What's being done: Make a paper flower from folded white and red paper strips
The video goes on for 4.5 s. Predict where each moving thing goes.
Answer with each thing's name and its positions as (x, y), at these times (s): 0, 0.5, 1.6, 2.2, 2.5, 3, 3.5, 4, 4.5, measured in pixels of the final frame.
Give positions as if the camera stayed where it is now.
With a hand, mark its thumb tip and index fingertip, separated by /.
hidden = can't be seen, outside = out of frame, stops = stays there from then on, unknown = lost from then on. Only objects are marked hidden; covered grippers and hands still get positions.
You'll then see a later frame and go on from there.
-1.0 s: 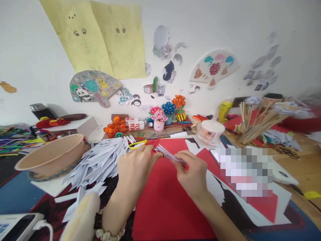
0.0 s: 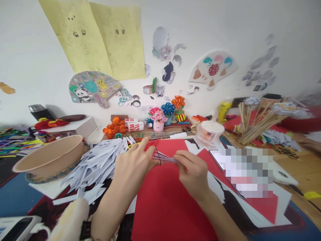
black elastic band: (159, 159) (158, 164) (164, 160) (170, 161) (168, 161) (169, 160) (169, 157) (165, 160) (162, 162)
left hand: (154, 160)/(153, 151) (155, 171)/(149, 159) (167, 163)/(162, 157) (174, 161)/(169, 160) (173, 163)/(166, 165) (173, 167)/(170, 165) (169, 159)/(164, 161) (165, 155)/(160, 164) (163, 152)/(157, 166)
right hand: (181, 157)/(173, 161) (186, 158)/(174, 161) (182, 159)/(175, 163) (172, 162)/(171, 167) (171, 163)/(169, 167) (168, 164)/(169, 168) (168, 160)/(168, 162) (164, 164)/(163, 166) (162, 167)/(162, 167)

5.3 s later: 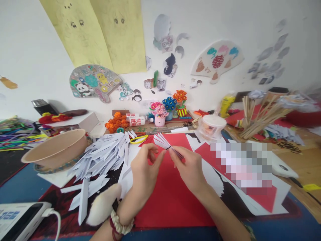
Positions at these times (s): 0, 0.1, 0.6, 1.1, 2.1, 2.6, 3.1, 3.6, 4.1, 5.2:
bundle of folded white and red paper strips: (169, 147) (168, 147) (170, 146) (173, 144) (177, 144) (176, 146) (177, 144) (170, 148) (166, 151) (169, 158)
black elastic band: (169, 148) (168, 148) (169, 147) (169, 147) (173, 143) (169, 145) (164, 139) (162, 141) (158, 146) (161, 150)
left hand: (163, 151)/(158, 153) (164, 154)/(165, 153) (166, 154)/(167, 157) (166, 153)/(165, 158) (160, 145)/(157, 148) (158, 139)/(165, 144) (163, 136)/(166, 136) (161, 138)/(163, 140) (158, 140)/(158, 144) (164, 147)/(165, 146)
right hand: (171, 149)/(169, 158) (171, 149)/(168, 158) (171, 148)/(168, 158) (174, 145)/(173, 157) (179, 146)/(176, 156) (179, 150)/(174, 158) (179, 146)/(177, 160) (177, 154)/(171, 157) (168, 153)/(163, 155) (167, 155)/(169, 170)

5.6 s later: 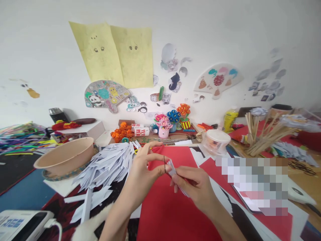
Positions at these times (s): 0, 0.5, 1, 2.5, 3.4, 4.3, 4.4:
bundle of folded white and red paper strips: (174, 174) (172, 176) (169, 178) (171, 181) (172, 189) stops
black elastic band: (165, 164) (165, 167) (164, 170) (167, 182) (170, 192) stops
left hand: (170, 164)/(172, 162) (170, 165)/(171, 165) (164, 169)/(164, 168) (161, 169)/(167, 176) (173, 181)/(174, 187) (171, 180)/(175, 187) (169, 180)/(173, 186)
right hand: (172, 174)/(174, 190) (171, 176)/(172, 192) (168, 178)/(172, 194) (171, 180)/(169, 172) (172, 185)/(176, 165) (173, 183)/(178, 165) (173, 182)/(178, 165)

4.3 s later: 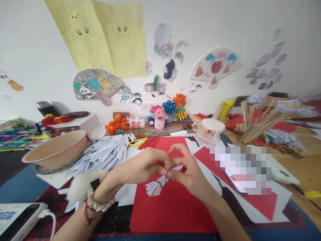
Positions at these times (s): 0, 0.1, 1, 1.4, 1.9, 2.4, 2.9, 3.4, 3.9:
bundle of folded white and red paper strips: (164, 179) (163, 178) (164, 179) (164, 181) (165, 181) (167, 179) (167, 177) (165, 166) (163, 167)
black elastic band: (162, 181) (162, 180) (162, 182) (162, 184) (162, 185) (163, 183) (163, 182) (160, 172) (160, 166)
left hand: (162, 169)/(165, 176) (160, 169)/(163, 175) (160, 173)/(164, 179) (155, 175)/(163, 182) (152, 178)/(159, 184) (162, 181)/(160, 182) (144, 180)/(157, 185) (165, 166)/(163, 161) (166, 171)/(166, 167)
right hand: (163, 172)/(169, 155) (163, 171)/(169, 154) (164, 173)/(168, 155) (163, 173)/(168, 158) (164, 174)/(168, 158) (166, 172)/(169, 156) (167, 171)/(170, 155) (167, 160)/(172, 150) (163, 164)/(162, 171)

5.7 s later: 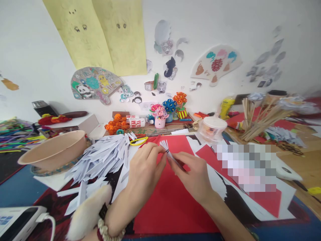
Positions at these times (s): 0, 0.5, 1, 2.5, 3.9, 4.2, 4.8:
bundle of folded white and red paper strips: (169, 153) (170, 153) (171, 154) (172, 150) (173, 163) (173, 159) (174, 158)
black elastic band: (167, 151) (168, 152) (169, 153) (169, 150) (169, 162) (170, 158) (171, 158)
left hand: (164, 154)/(165, 155) (163, 156)/(164, 158) (167, 158)/(168, 160) (158, 146)/(152, 144) (166, 155)/(164, 154) (165, 154)/(165, 154) (165, 156)/(167, 156)
right hand: (170, 157)/(170, 167) (171, 155)/(170, 163) (171, 156)/(172, 167) (168, 152)/(168, 159) (171, 164)/(170, 166) (165, 160)/(164, 159) (170, 161)/(168, 160)

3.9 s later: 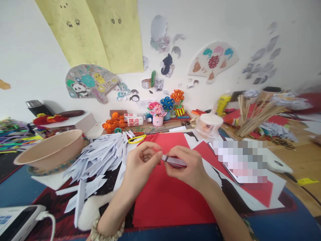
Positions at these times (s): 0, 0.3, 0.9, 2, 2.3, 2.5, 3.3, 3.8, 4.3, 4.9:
bundle of folded white and red paper strips: (170, 159) (170, 156) (171, 155) (168, 149) (170, 150) (171, 150) (166, 149) (167, 147) (168, 146) (175, 160)
black elastic band: (166, 159) (167, 154) (168, 155) (167, 150) (169, 151) (170, 150) (165, 150) (166, 148) (166, 148) (174, 162)
left hand: (163, 152)/(161, 151) (162, 151)/(162, 151) (162, 153)/(164, 153) (166, 159)/(172, 159) (167, 160)/(174, 159) (167, 161)/(174, 160) (165, 159)/(171, 157) (162, 157)/(167, 155) (163, 145)/(161, 154) (166, 165)/(173, 165)
right hand: (168, 160)/(167, 163) (162, 157)/(161, 156) (167, 158)/(165, 157) (169, 154)/(170, 159) (174, 153)/(174, 159) (176, 152)/(175, 157) (168, 153)/(168, 154) (172, 150)/(172, 154) (174, 144)/(172, 142) (172, 147)/(172, 150)

